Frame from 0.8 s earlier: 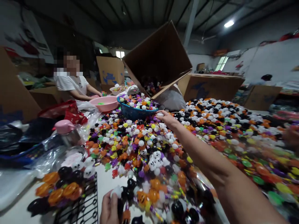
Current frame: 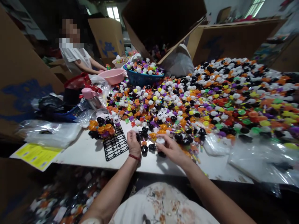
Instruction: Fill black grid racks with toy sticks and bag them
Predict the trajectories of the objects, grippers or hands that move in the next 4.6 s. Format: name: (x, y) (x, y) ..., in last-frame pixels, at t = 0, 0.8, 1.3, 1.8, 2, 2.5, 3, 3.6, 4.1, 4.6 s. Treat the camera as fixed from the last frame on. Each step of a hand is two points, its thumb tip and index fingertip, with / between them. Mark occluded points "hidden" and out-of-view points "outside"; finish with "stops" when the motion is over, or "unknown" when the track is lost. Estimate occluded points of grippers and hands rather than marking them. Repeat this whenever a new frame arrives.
white ghost toy head: (135, 130) (141, 140) (134, 136) (133, 143) (133, 142) (139, 142) (143, 145) (161, 119) hidden hidden
white ghost toy head: (161, 141) (158, 144) (141, 139) (126, 134) hidden hidden hidden hidden hidden hidden
black toy head: (145, 150) (138, 150) (134, 150) (129, 151) (129, 150) (138, 151) (142, 153) (139, 148) (125, 146) (130, 145)
toy stick with red collar: hidden hidden hidden (138, 116) (139, 117) (144, 142) (149, 146) (167, 121) hidden hidden
toy stick with red collar: hidden hidden hidden hidden hidden hidden hidden hidden (131, 120) (132, 139)
left hand: (134, 130)/(136, 134) (138, 140)/(141, 139) (133, 138)/(137, 138) (129, 137)/(134, 137) (132, 138)/(135, 137) (138, 139)/(140, 140) (141, 140)/(145, 142) (135, 136)/(139, 141) (121, 138)/(127, 142) unknown
right hand: (156, 144)/(155, 138) (152, 144)/(153, 144) (135, 137)/(133, 132) (142, 120)/(139, 119) (141, 120)/(139, 120) (147, 144)/(143, 140) (150, 146)/(149, 147) (167, 124)/(166, 121) (133, 125)/(132, 126) (131, 139)/(132, 140)

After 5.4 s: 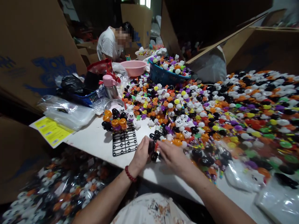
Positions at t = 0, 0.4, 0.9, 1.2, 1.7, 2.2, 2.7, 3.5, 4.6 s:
black toy head: (151, 146) (153, 156) stops
white ghost toy head: (151, 124) (145, 128) (138, 132) (138, 132) (141, 138) (137, 137) (144, 138) (152, 143) hidden
black-headed toy stick with white collar: hidden hidden (154, 121) (151, 136) (179, 123) hidden hidden hidden hidden
toy stick with white collar: hidden hidden hidden hidden hidden (151, 121) (151, 140) (154, 146) hidden
white ghost toy head: (137, 125) (137, 125) (137, 125) (137, 125) (137, 125) (137, 125) (137, 125) (137, 125) (144, 126)
left hand: (149, 137)/(153, 143) (151, 126)/(155, 123) (139, 126)/(141, 130) (135, 125)/(141, 131) (139, 129)/(142, 138) (133, 129)/(139, 137) (139, 130)/(146, 137) (153, 142)/(151, 139) (149, 127)/(147, 126)
right hand: (163, 148)/(158, 147) (174, 123)/(172, 123) (158, 122)/(157, 121) (154, 137)/(152, 134) (183, 128)/(179, 122) (154, 125)/(151, 123) (154, 142)/(154, 145) (153, 148)/(153, 153) (163, 116)/(161, 116)

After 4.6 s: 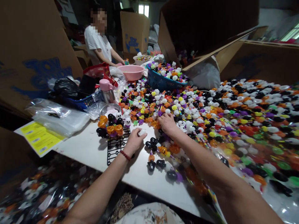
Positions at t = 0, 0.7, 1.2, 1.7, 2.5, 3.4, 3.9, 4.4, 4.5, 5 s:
black grid rack: (117, 147) (117, 147) (117, 147) (117, 147) (131, 155) (135, 166) (138, 171) (138, 169) stops
white ghost toy head: (142, 132) (152, 146) (158, 155) (145, 157) (149, 131) (145, 139) (141, 146) (153, 146) (149, 145) (148, 141)
toy stick with orange collar: hidden (157, 151) (162, 160) (152, 164) (151, 139) (147, 147) (146, 153) (151, 153) (147, 152) (146, 148)
left hand: (146, 134)/(144, 132) (149, 138)/(153, 142) (158, 148)/(157, 155) (135, 154)/(139, 157) (134, 178)/(137, 166) (135, 189)/(140, 176) (132, 154)/(135, 143) (134, 150)/(138, 142) stops
right hand: (161, 122)/(159, 121) (161, 156)/(156, 146) (163, 160)/(161, 161) (155, 171)/(153, 173) (148, 142)/(149, 145) (146, 154)/(143, 153) (148, 155)/(145, 153) (145, 152)/(145, 151) (143, 150)/(142, 148) (144, 148)/(142, 147)

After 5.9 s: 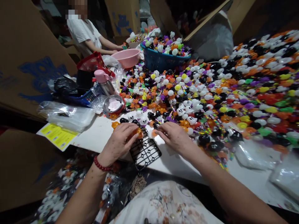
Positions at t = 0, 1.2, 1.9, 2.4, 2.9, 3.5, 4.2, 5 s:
black grid rack: (144, 151) (143, 151) (142, 148) (142, 148) (142, 148) (141, 146) (146, 150) (149, 150)
black-headed toy stick with orange collar: hidden (152, 123) (162, 137) (157, 134) (157, 125) (146, 128) stops
left hand: (137, 135)/(140, 128) (138, 134)/(144, 125) (157, 141)/(162, 136) (156, 145)/(155, 142) (152, 144)/(152, 132) (150, 146)/(149, 136) (141, 135)/(145, 121) (144, 141)/(152, 131)
right hand: (157, 131)/(158, 132) (156, 125)/(154, 125) (167, 142)/(165, 132) (155, 140)/(157, 144) (149, 130)/(150, 129) (147, 132)/(144, 130) (146, 133)/(142, 131) (147, 133)/(143, 133)

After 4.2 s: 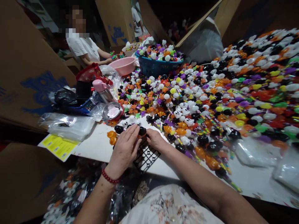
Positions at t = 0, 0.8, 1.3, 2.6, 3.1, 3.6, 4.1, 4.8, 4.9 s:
black grid rack: (144, 156) (147, 155) (144, 153) (146, 140) (146, 139) (147, 139) (148, 143) (145, 153) (145, 154)
black-headed toy stick: (150, 119) (150, 119) (149, 124) (135, 147) (135, 145) (134, 148) stops
toy stick with yellow collar: hidden hidden hidden hidden hidden hidden (173, 133) (141, 144) (141, 146)
left hand: (140, 140)/(143, 126) (143, 146)/(150, 135) (139, 167)/(141, 157) (136, 154)/(140, 151) (137, 153)/(139, 150) (137, 152)/(138, 150) (142, 147)/(141, 149) (140, 155)/(139, 156) (137, 158)/(134, 155)
right hand: (145, 137)/(142, 136) (147, 137)/(143, 138) (157, 122)/(154, 122) (140, 149)/(139, 147) (139, 149)/(138, 147) (143, 150)/(141, 147) (180, 139)/(180, 139) (141, 141)/(141, 142) (140, 140)/(139, 141)

